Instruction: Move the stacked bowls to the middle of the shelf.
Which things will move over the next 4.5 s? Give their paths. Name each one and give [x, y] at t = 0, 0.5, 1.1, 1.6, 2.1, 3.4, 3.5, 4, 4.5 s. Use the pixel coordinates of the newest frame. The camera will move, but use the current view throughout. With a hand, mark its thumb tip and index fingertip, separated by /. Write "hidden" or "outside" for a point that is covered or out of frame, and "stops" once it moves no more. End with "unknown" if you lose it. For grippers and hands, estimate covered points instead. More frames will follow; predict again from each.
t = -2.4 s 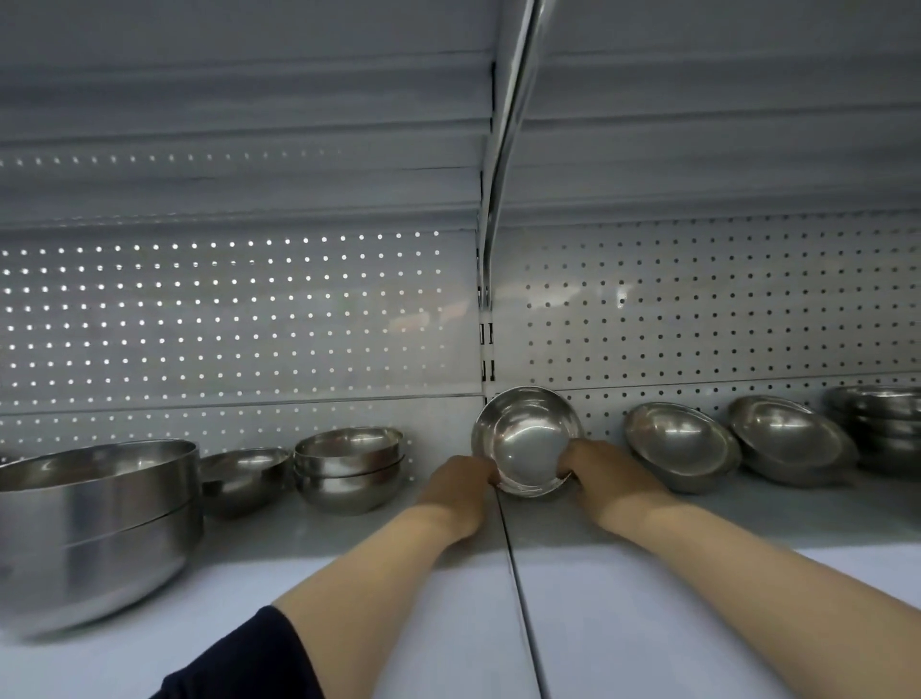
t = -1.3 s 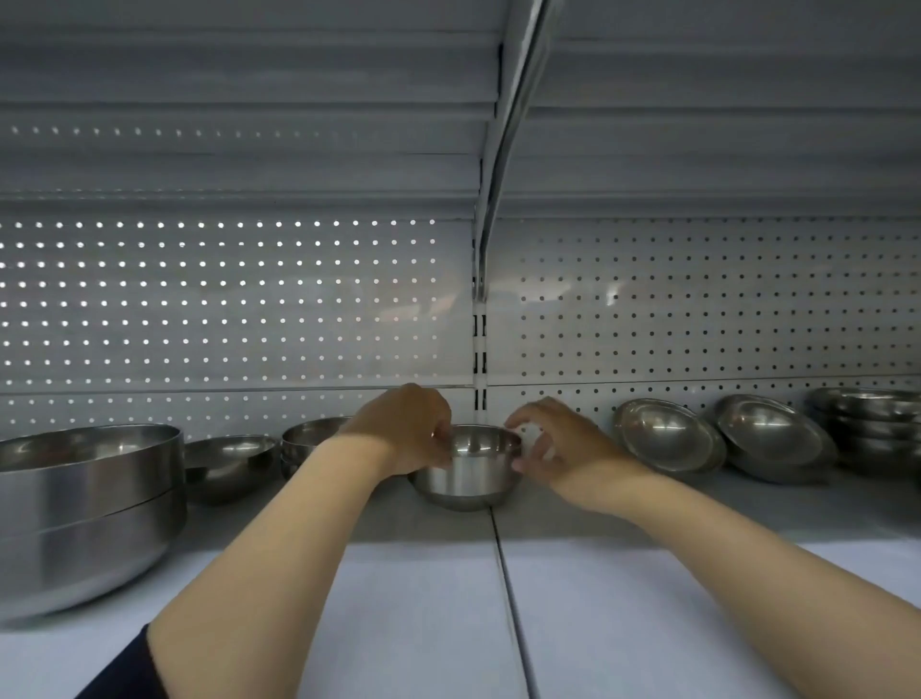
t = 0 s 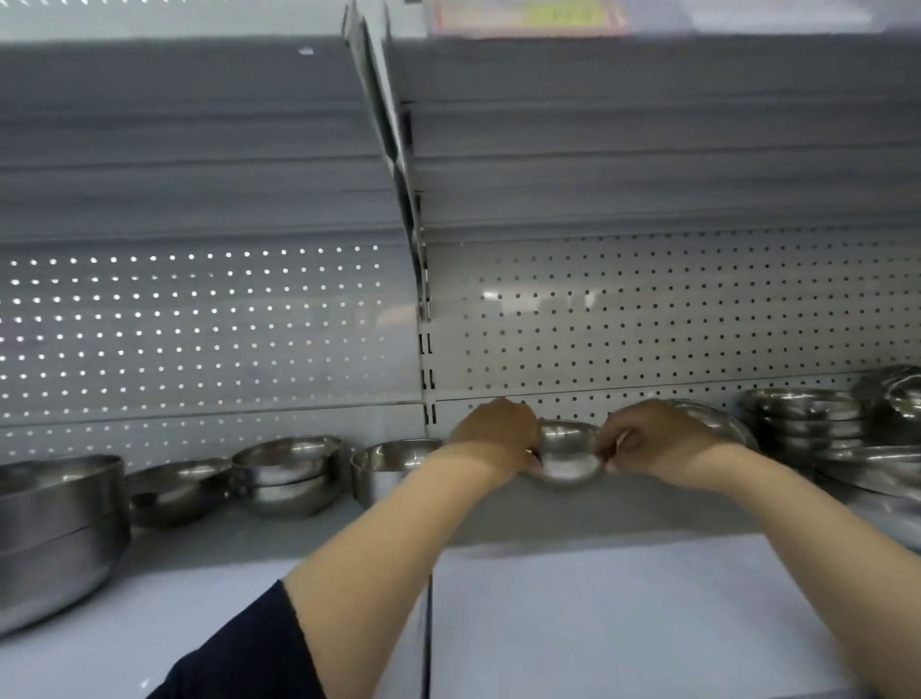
round steel bowl: [567, 453] [311, 520] [275, 561] stops
round steel bowl: [715, 424] [715, 424] [715, 424] [715, 424] [707, 431] [264, 516] [264, 526] [276, 527] [258, 517]
left hand: [537, 455]/[531, 443] [241, 548]/[239, 547] [184, 584]/[201, 581] [628, 448]/[626, 443] [665, 450]/[668, 449] [196, 542]/[184, 551] [195, 544]/[179, 562] [190, 554]/[181, 563] [442, 536]/[456, 488]
right hand: [610, 465]/[594, 461] [331, 536]/[334, 530] [297, 577]/[286, 536] [696, 440]/[693, 450] [704, 453]/[698, 455] [266, 522]/[253, 538] [266, 526]/[253, 532] [261, 540]/[249, 537] [582, 496]/[553, 476]

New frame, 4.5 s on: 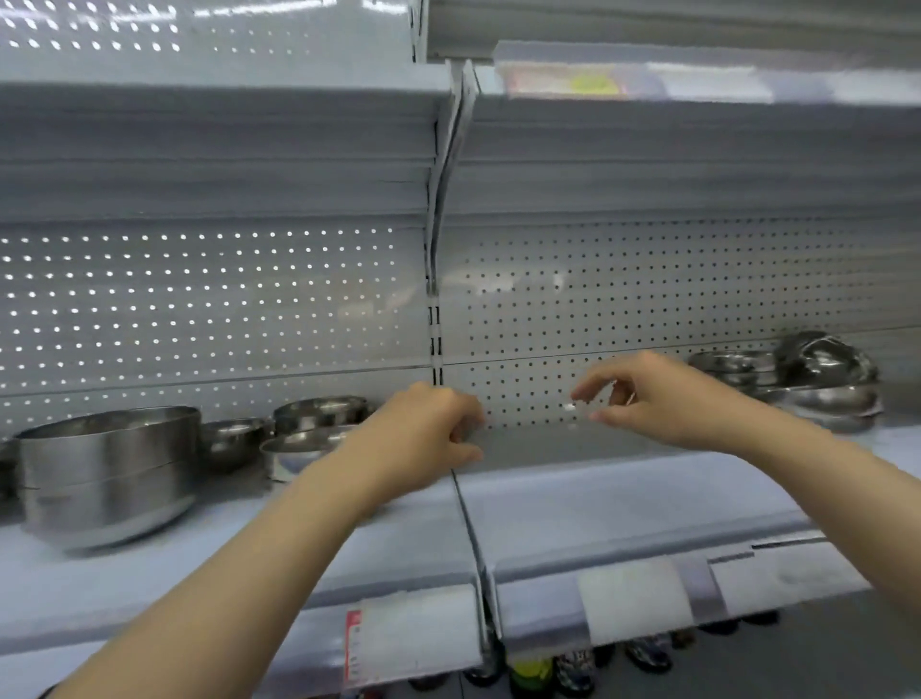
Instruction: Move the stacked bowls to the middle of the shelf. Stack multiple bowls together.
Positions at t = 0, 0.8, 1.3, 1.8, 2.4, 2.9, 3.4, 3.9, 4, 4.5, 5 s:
stack of two round steel bowls: [827, 408] [846, 417] [846, 416] [822, 417] [606, 364] [553, 411] stops
stack of three round steel bowls: [731, 369] [731, 369] [731, 369] [731, 369] [731, 369] [731, 369] [731, 369] [731, 369] [730, 383] [723, 385] [716, 386]
left hand: [488, 441]/[493, 412] [826, 404]/[799, 390] [814, 406]/[803, 416] [777, 439]/[743, 416] [562, 389]/[551, 384] [505, 423]/[501, 426] [510, 396]/[503, 390] [723, 382]/[722, 382] [721, 389]/[705, 384] [725, 402]/[707, 383] [711, 395]/[697, 383]
right hand: [585, 412]/[563, 401] [863, 400]/[847, 397] [866, 407]/[870, 412] [889, 438]/[854, 393] [644, 377]/[634, 344] [583, 418]/[576, 389] [604, 379]/[597, 344] [772, 349]/[773, 331] [771, 362]/[771, 341] [764, 374]/[762, 366] [760, 373]/[760, 367]

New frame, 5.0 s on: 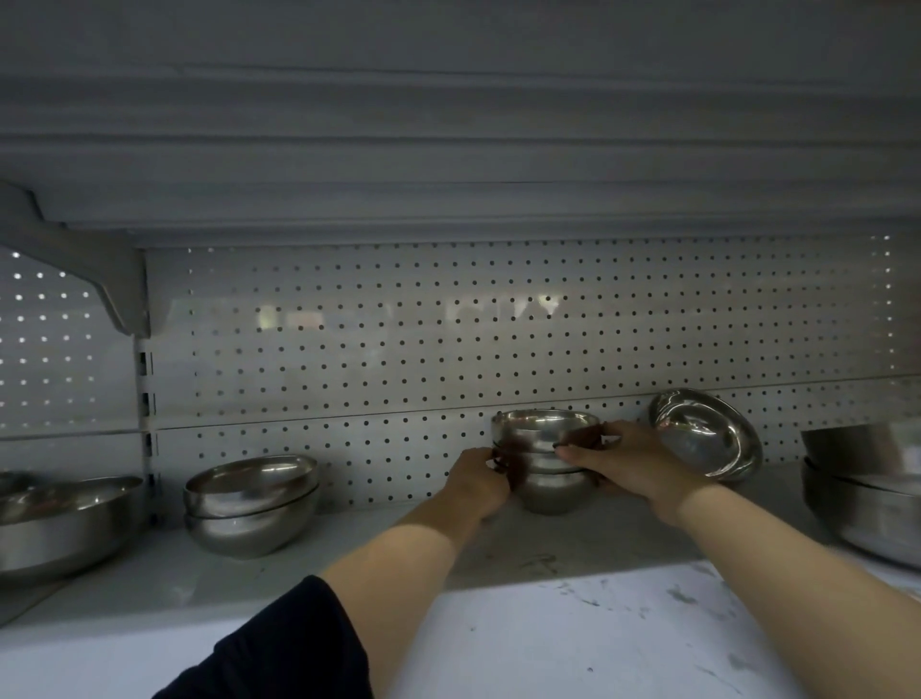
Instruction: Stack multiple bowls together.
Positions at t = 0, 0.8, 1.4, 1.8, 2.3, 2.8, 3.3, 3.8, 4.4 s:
stack of three round steel bowls: [547, 460] [105, 561] [35, 580] [55, 580] [60, 573] [79, 567] stops
straight-sided steel bowl: [705, 435] [705, 435] [705, 435] [705, 435] [705, 435] [705, 435] [705, 435] [683, 436] [686, 435]
left hand: [508, 480]/[507, 459] [8, 645]/[37, 596] outside outside/[1, 577] outside outside/[5, 448] [575, 544]/[575, 513] [624, 455]/[622, 432] [615, 476]/[626, 472]
right hand: [554, 455]/[568, 444] [53, 562]/[143, 518] outside [8, 523]/outside outside [223, 569]/[202, 547] [595, 588]/[565, 559] [690, 437]/[680, 438] [707, 461]/[688, 457]

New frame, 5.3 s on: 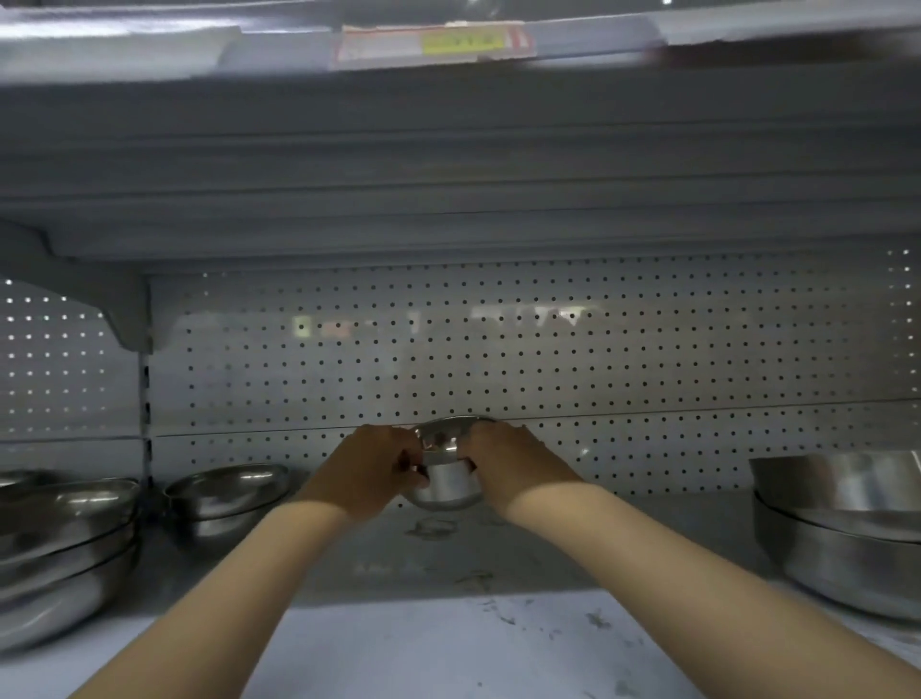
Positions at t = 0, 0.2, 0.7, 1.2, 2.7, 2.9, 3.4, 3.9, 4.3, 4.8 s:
straight-sided steel bowl: [450, 464] [426, 492] [429, 501] [433, 498] [444, 495] stops
stack of two straight-sided steel bowls: [842, 529] [842, 529] [842, 529] [842, 529] [890, 530] [911, 531] [828, 511] [744, 451] [727, 472] [728, 471]
left hand: [427, 477]/[422, 476] [406, 501]/[404, 497] [407, 505]/[406, 502] [401, 489]/[413, 490] [876, 505]/[862, 502] [805, 487]/[773, 419] [742, 552]/[753, 543] [693, 480]/[680, 469] [677, 493]/[690, 494] [382, 427]/[398, 409]
right hand: [482, 470]/[465, 457] [460, 489]/[430, 467] [453, 497]/[425, 475] [468, 515]/[432, 476] outside outside [916, 534]/[858, 471] [829, 464]/[795, 422] [803, 482]/[786, 445] [602, 388]/[589, 355]

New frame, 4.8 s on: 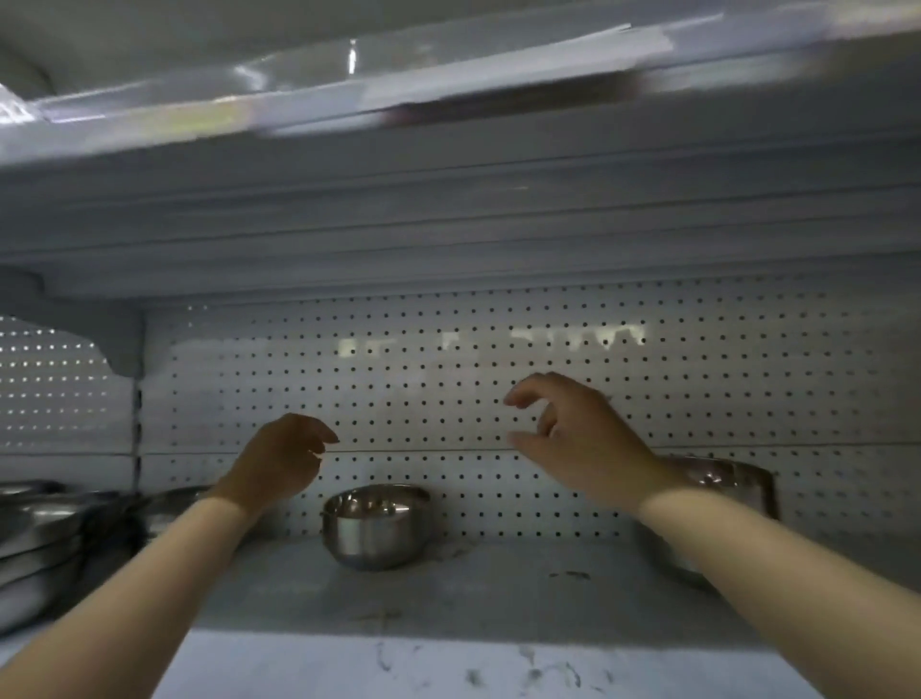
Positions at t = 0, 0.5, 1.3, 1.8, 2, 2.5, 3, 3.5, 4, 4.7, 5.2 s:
stack of three round steel bowls: [36, 559] [36, 559] [36, 559] [36, 559] [36, 559] [36, 559] [36, 559] [48, 564] outside [202, 485] [334, 521]
straight-sided steel bowl: [377, 525] [374, 522] [685, 419] [693, 453] [692, 456] [696, 448] stops
left hand: [310, 456]/[333, 438] [338, 542]/[343, 522] [654, 408]/[643, 417] [667, 442]/[651, 447] [669, 446]/[652, 446] [486, 471]/[493, 461] [23, 567]/[43, 571] outside outside [151, 519]/[164, 508] [304, 530]/[303, 543]
right hand: [500, 426]/[494, 392] [385, 534]/[380, 521] [726, 401]/[719, 413] [734, 438]/[735, 455] [737, 444]/[733, 459] [530, 473]/[532, 470] [53, 605]/[83, 580] outside/[10, 561] outside [148, 516]/[192, 467] [326, 545]/[347, 511]

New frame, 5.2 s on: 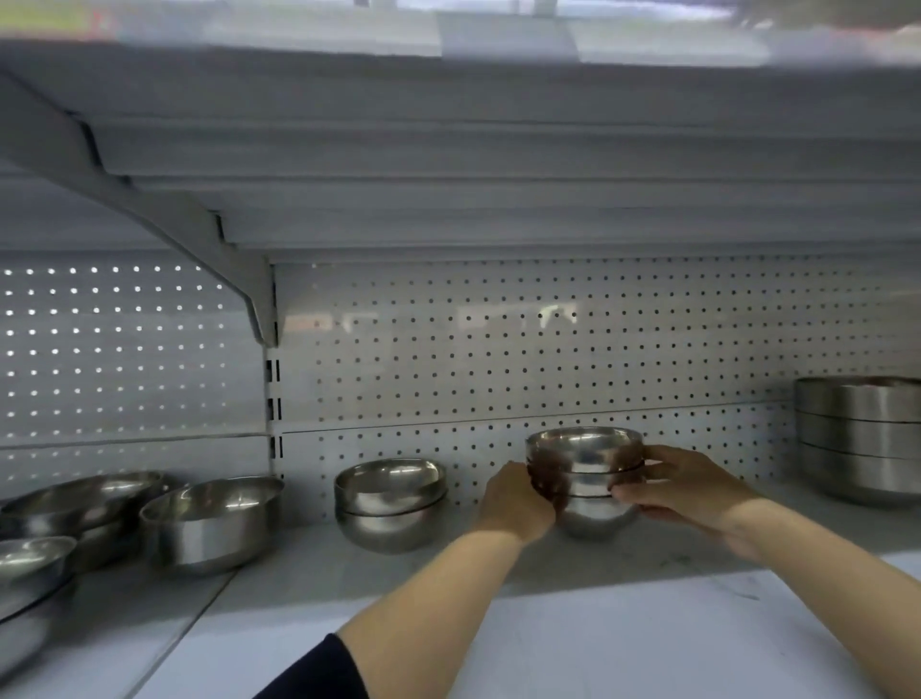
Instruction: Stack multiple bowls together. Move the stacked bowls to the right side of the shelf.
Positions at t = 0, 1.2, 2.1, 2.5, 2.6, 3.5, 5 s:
round steel bowl: [26, 630] [26, 630] [128, 572] [401, 453] [399, 441] [383, 478] [138, 505]
round steel bowl: [29, 574] [29, 574] [132, 512] [400, 412] [399, 400] [382, 451] [143, 476]
left hand: [555, 493]/[554, 505] outside outside/[9, 572] [339, 463]/[347, 449] [334, 443]/[340, 443] [315, 496]/[361, 472] outside/[28, 569]
right hand: [614, 501]/[611, 469] outside [39, 574]/[155, 482] [396, 445]/[444, 388] [401, 425]/[447, 376] [396, 469]/[405, 453] outside

